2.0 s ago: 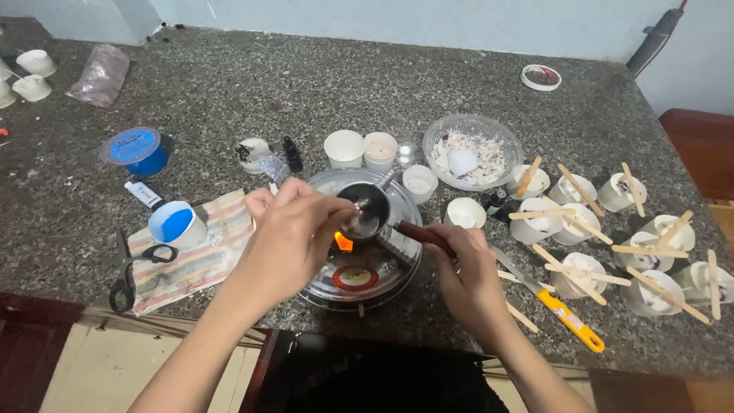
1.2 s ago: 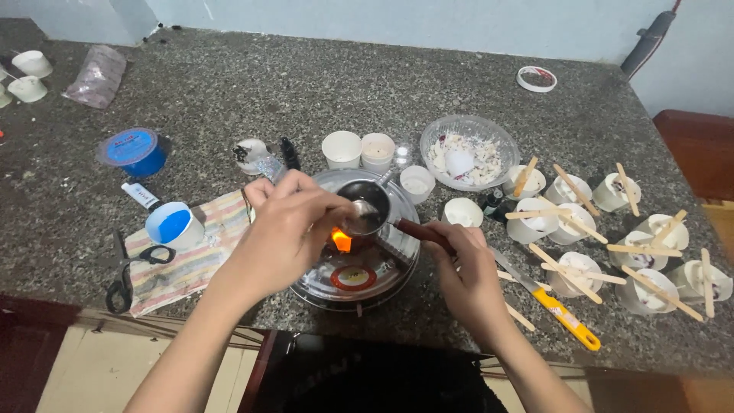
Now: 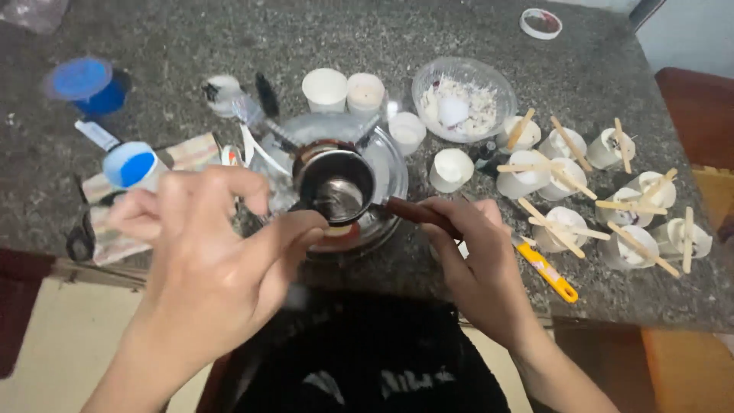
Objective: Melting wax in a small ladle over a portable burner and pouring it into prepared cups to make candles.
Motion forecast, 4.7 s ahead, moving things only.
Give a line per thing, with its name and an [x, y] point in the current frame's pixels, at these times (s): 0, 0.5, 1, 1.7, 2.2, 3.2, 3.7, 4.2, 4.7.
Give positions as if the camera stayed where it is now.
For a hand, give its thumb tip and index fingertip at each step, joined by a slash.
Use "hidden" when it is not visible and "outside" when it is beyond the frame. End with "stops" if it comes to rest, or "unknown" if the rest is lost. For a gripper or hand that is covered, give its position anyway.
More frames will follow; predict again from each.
small metal ladle with wooden handle: [342, 188] [344, 222] [344, 199] [341, 166] [338, 170] [346, 181] [372, 158] [375, 153] [381, 147]
small metal spoon: [319, 206] [322, 256] [319, 225] [317, 193] [304, 196] [335, 192] stops
left hand: [290, 227]/[307, 215] [304, 254]/[308, 243] [302, 209]/[311, 208] [308, 187]/[316, 190] [292, 182]/[300, 188] [318, 248]/[286, 185] [353, 277]/[294, 244] [346, 277]/[331, 258] [362, 287]/[355, 269]
right hand: [427, 226]/[416, 208] [431, 261]/[416, 243] [425, 240]/[413, 218] [409, 206]/[396, 191] [404, 216]/[398, 197] [412, 225]/[409, 215] [439, 215]/[431, 192] [441, 211]/[437, 188] [445, 205]/[437, 185]

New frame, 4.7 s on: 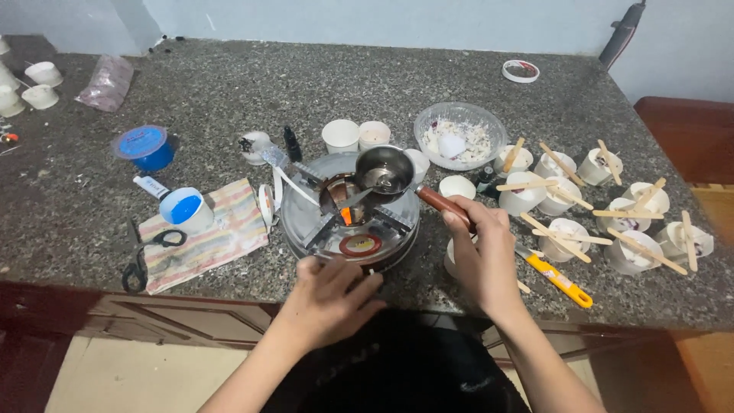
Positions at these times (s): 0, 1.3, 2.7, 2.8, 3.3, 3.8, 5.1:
small metal ladle with wooden handle: [389, 172] [391, 159] [364, 178] [369, 180] [447, 190] [505, 207] [507, 214]
small metal spoon: [356, 197] [356, 197] [313, 168] [317, 169] [408, 186] [477, 210] [488, 214]
left hand: [381, 298]/[374, 280] [415, 282]/[434, 256] [286, 162]/[311, 167] [287, 164]/[311, 166] [366, 174]/[390, 181] [443, 205]/[461, 209] [453, 218]/[466, 211]
right hand: [449, 215]/[440, 200] [453, 196]/[451, 181] [427, 213]/[420, 198] [435, 214]/[426, 198] [516, 235]/[509, 216] [579, 260]/[570, 242] [580, 267]/[572, 248]

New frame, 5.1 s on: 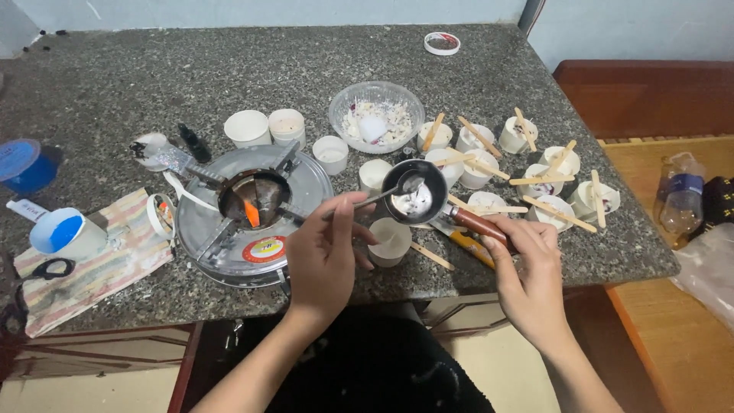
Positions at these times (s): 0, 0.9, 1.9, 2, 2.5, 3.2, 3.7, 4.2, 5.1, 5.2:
small metal ladle with wooden handle: [419, 193] [418, 195] [415, 201] [416, 200] [416, 200] [415, 201] [422, 189] [439, 182] [433, 183] [427, 181]
small metal spoon: [373, 200] [369, 205] [373, 212] [373, 212] [367, 210] [365, 210] [352, 219] [340, 235] [347, 239] [344, 224]
left hand: [346, 207]/[365, 196] [342, 207]/[362, 205] [339, 210]/[360, 208] [340, 210]/[360, 207] [327, 210]/[351, 206] [327, 208]/[349, 205] [306, 222]/[329, 218] [306, 233]/[327, 233] [321, 241]/[341, 237] [297, 230]/[322, 225]
right hand: [489, 239]/[482, 220] [489, 239]/[483, 220] [484, 243]/[478, 224] [484, 243]/[478, 224] [484, 241]/[478, 223] [485, 241]/[477, 223] [487, 229]/[484, 212] [504, 225]/[501, 209] [501, 225]/[500, 207] [495, 223]/[495, 206]

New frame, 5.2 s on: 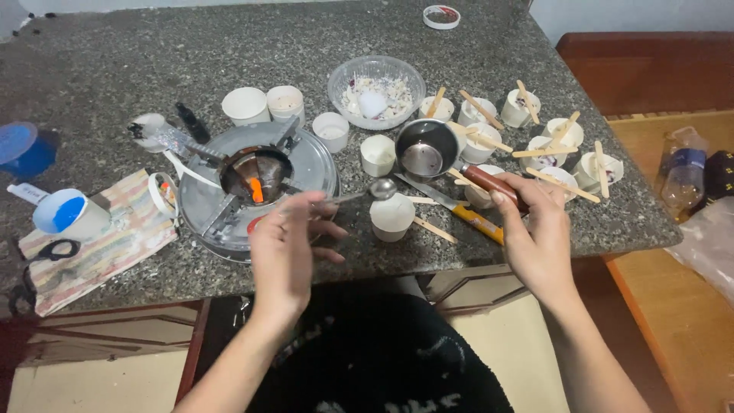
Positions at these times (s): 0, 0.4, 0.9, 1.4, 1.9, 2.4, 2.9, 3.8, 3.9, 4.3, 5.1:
small metal ladle with wooden handle: [430, 149] [309, 159] [230, 159] [238, 158] [246, 159] [252, 166] [250, 166] [269, 152] stops
small metal spoon: [347, 197] [240, 145] [216, 163] [222, 155] [241, 165] [239, 180] [240, 186] [231, 197] stops
knife with yellow handle: [459, 210] [459, 210] [459, 210] [459, 210] [459, 210] [459, 210] [459, 210] [460, 205] [464, 208] [469, 208] [476, 209]
white wax block: [373, 103] [373, 103] [373, 103] [373, 103] [373, 103] [373, 103] [373, 103] [373, 103] [373, 103] [373, 103] [380, 85]
left hand: [300, 204]/[325, 199] [177, 118]/[217, 137] [185, 140]/[208, 160] [200, 141]/[213, 153] [226, 169]/[235, 173] [234, 198]/[239, 192] [249, 214]/[245, 193] [366, 210]/[361, 204] [368, 166]/[365, 167] [372, 97]/[370, 90] [388, 100]/[362, 90]
right hand: [498, 194]/[498, 177] [386, 182]/[381, 163] [290, 182]/[288, 176] [299, 181]/[299, 176] [311, 183]/[312, 175] [311, 207]/[324, 189] [302, 223]/[315, 196] [470, 232]/[467, 212] [490, 237]/[488, 225] [497, 233]/[490, 207] [497, 237]/[488, 233]

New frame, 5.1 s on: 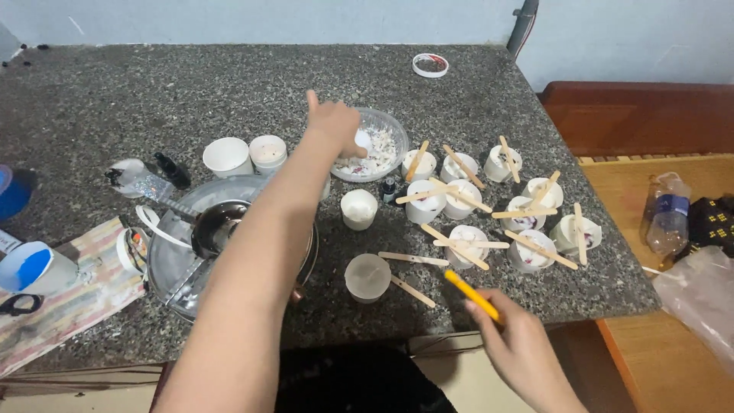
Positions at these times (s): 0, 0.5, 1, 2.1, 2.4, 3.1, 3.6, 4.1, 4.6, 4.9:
knife with yellow handle: [452, 278] [493, 175] [401, 128] [390, 135] [399, 144] [384, 146] [375, 150] [367, 151] [370, 148] [374, 148]
white wax block: [362, 140] [357, 123] [369, 114] [369, 118] [366, 116] [362, 123] [353, 128] [348, 133] [350, 129] [351, 127]
left hand: [370, 155]/[344, 144] [354, 147]/[339, 116] [371, 136]/[361, 103] [380, 109]/[365, 118] [371, 109]/[356, 115] [363, 116]/[349, 119] [365, 124]/[348, 135] [352, 131]/[335, 140] [354, 122]/[344, 136] [357, 120]/[345, 133]
right hand: [472, 309]/[464, 302] [459, 217]/[464, 205] [408, 105]/[394, 137] [387, 111]/[381, 126] [391, 131]/[382, 115] [374, 122]/[369, 123] [364, 124]/[361, 130] [357, 126]/[365, 150] [353, 117]/[354, 122] [356, 113]/[364, 115]

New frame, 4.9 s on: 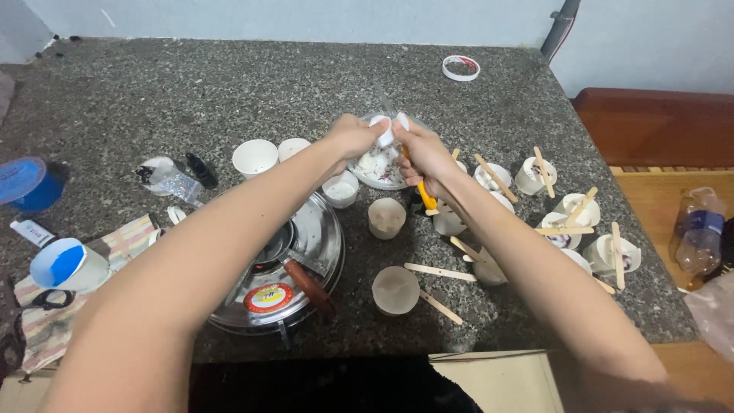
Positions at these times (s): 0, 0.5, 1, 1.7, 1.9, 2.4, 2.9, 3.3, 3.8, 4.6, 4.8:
knife with yellow handle: [406, 154] [417, 150] [405, 154] [384, 159] [431, 148] [415, 149] [406, 157] [399, 156] [399, 155] [443, 157] [452, 153]
white wax block: [382, 131] [376, 125] [255, 16] [294, 27] [349, 70] [388, 114] [381, 121] [376, 124] [378, 125] [389, 148] hidden
small white wax slice: [401, 120] [407, 121] [281, 203] [258, 244] [258, 244] hidden hidden hidden hidden hidden hidden
left hand: [390, 125]/[375, 137] [378, 119]/[357, 125] [248, 11]/[229, 10] [285, 15]/[274, 29] [344, 62]/[329, 71] [388, 104]/[371, 120] [379, 115]/[371, 124] [375, 123]/[366, 126] [382, 130]/[369, 129] [392, 162]/[372, 157] [397, 146]/[385, 143]
right hand: [391, 119]/[396, 119] [401, 124]/[401, 121] [278, 208]/[265, 183] [363, 156]/[365, 143] [419, 115]/[400, 126] [403, 116]/[398, 146] [398, 119]/[403, 153] [394, 131]/[403, 157] [393, 130]/[402, 153] [421, 141]/[437, 124] [425, 145]/[446, 118]

